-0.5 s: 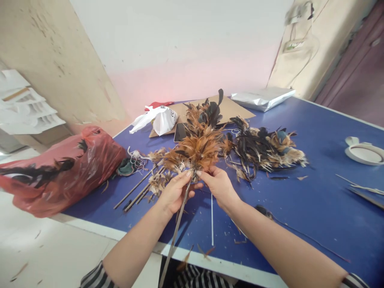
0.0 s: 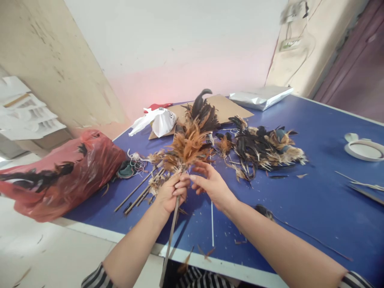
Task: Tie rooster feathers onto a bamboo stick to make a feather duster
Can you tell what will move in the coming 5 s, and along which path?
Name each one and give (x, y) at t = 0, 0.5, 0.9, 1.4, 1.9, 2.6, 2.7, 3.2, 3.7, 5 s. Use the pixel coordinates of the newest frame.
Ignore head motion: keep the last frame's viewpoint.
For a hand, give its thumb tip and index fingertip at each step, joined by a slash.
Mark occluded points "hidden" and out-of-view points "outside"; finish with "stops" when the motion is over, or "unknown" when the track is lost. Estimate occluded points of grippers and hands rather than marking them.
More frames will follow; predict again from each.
feather duster on bamboo stick: (187, 154) (183, 154) (185, 152) (193, 156) (205, 160) (201, 177) (205, 185) (190, 149) (173, 139) (158, 140)
left hand: (182, 173)/(181, 176) (179, 173)/(177, 171) (182, 174)/(181, 172) (188, 173)/(191, 175) (190, 182)/(196, 171) (183, 193)/(194, 190) (184, 197)/(198, 193) (164, 174)/(168, 171) (167, 156)/(169, 156) (161, 158)/(160, 157)
right hand: (191, 176)/(195, 166) (192, 175)/(192, 174) (190, 183)/(186, 171) (194, 181)/(189, 185) (195, 175)/(192, 183) (201, 168)/(201, 173) (200, 168)/(201, 174) (228, 157)/(229, 162) (213, 193)/(219, 206) (241, 178)/(239, 180)

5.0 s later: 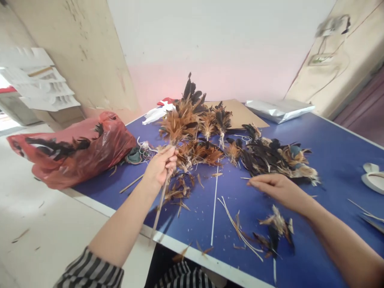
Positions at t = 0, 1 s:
feather duster on bamboo stick: (176, 132) (184, 141)
left hand: (176, 150)/(174, 149) (180, 160)/(181, 154)
right hand: (251, 185)/(247, 187) (205, 162)/(202, 161)

